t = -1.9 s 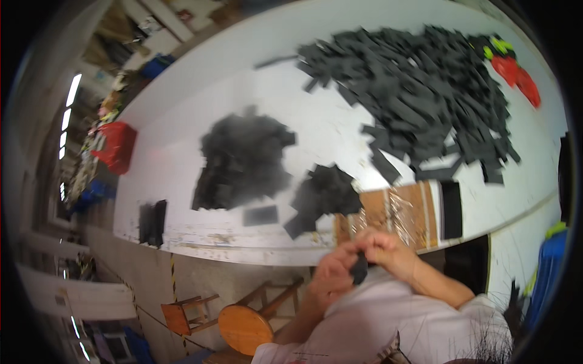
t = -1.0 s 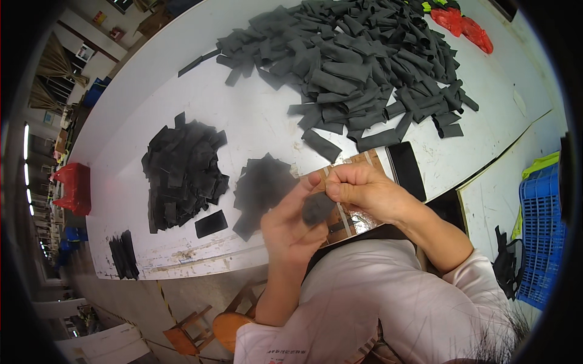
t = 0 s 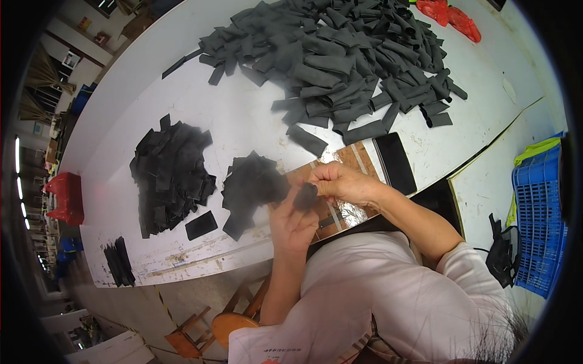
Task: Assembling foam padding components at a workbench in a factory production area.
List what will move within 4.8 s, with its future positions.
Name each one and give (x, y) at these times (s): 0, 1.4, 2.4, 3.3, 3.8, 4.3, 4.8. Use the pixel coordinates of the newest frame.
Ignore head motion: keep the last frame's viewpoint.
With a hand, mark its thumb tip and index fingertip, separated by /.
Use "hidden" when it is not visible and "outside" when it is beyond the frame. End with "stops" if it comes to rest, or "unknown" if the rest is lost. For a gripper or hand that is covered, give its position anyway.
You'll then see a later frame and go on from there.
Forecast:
dark gray fabric sleeve: (306, 196) (318, 195) (342, 58) hidden hidden hidden hidden
dark gray fabric sleeve: (201, 226) (201, 226) (204, 222) (282, 217) (282, 223) (274, 223) (269, 224)
left hand: (287, 191)/(298, 179) (324, 194)/(320, 182) (197, 224)/(182, 226) (249, 245)/(244, 227) (258, 239)/(262, 231) (277, 234)/(271, 231) (267, 242)/(251, 235)
right hand: (309, 185)/(317, 196) (328, 197)/(323, 191) (336, 93)/(337, 103) (295, 204)/(287, 207) (291, 219)/(294, 216) (285, 235)/(284, 226) (285, 231)/(282, 226)

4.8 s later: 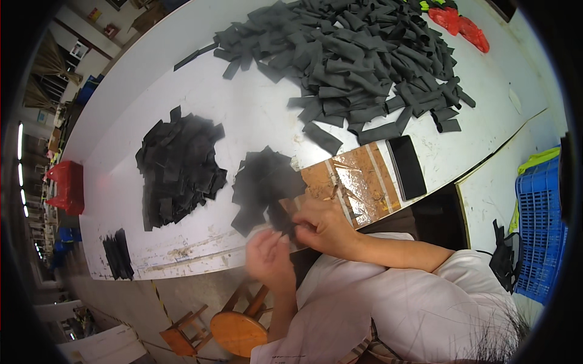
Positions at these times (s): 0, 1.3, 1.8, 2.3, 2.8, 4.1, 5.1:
dark gray fabric sleeve: (281, 221) (325, 226) (333, 199) (331, 194) (331, 197) (341, 90) hidden
left hand: (280, 239)/(264, 232) (320, 227)/(318, 215) (319, 195)/(320, 179) (323, 196)/(322, 183) (317, 199)/(316, 184) (262, 195)/(252, 190) (290, 222)/(296, 210)
right hand: (299, 228)/(297, 223) (332, 224)/(337, 216) (344, 188)/(348, 189) (334, 185)/(340, 194) (342, 191)/(340, 177) (351, 124)/(354, 142) (305, 224)/(306, 222)

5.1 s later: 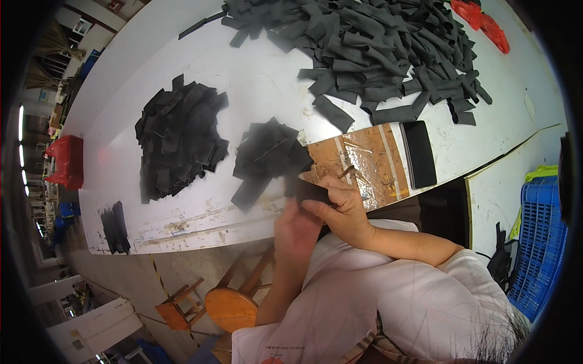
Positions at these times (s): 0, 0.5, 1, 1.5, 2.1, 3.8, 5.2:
dark gray fabric sleeve: (307, 192) (328, 199) (328, 209) (326, 193) (324, 203) (334, 193) (341, 180)
left hand: (293, 199)/(301, 186) (315, 211)/(308, 204) (319, 211)/(319, 205) (321, 207)/(319, 204) (322, 212)/(317, 201) (315, 176)/(334, 151) (357, 180)/(357, 171)
right hand: (310, 204)/(311, 201) (324, 209)/(338, 203) (339, 217)/(343, 216) (334, 208)/(333, 201) (332, 208)/(335, 213) (350, 167)/(355, 176) (348, 181)/(344, 176)

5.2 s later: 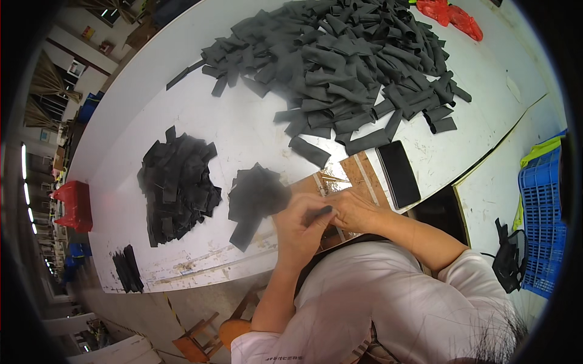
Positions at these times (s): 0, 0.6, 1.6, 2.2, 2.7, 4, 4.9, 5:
dark gray fabric sleeve: (318, 214) (301, 217) hidden hidden hidden hidden hidden hidden
dark gray fabric sleeve: hidden hidden (231, 181) (283, 217) (286, 220) (284, 231) (294, 227) (307, 239)
left hand: (330, 213)/(328, 206) (281, 220)/(286, 214) (230, 199)/(226, 201) (260, 255)/(263, 241) (276, 245)/(274, 239) (280, 245)/(276, 231) (297, 242)/(288, 224) (300, 253)/(298, 227)
right hand: (327, 213)/(323, 208) (322, 219)/(321, 211) (318, 250)/(318, 246) (282, 217)/(272, 214) (287, 228)/(286, 225) (296, 230)/(294, 229) (300, 226)/(309, 228) (307, 225)/(314, 229)

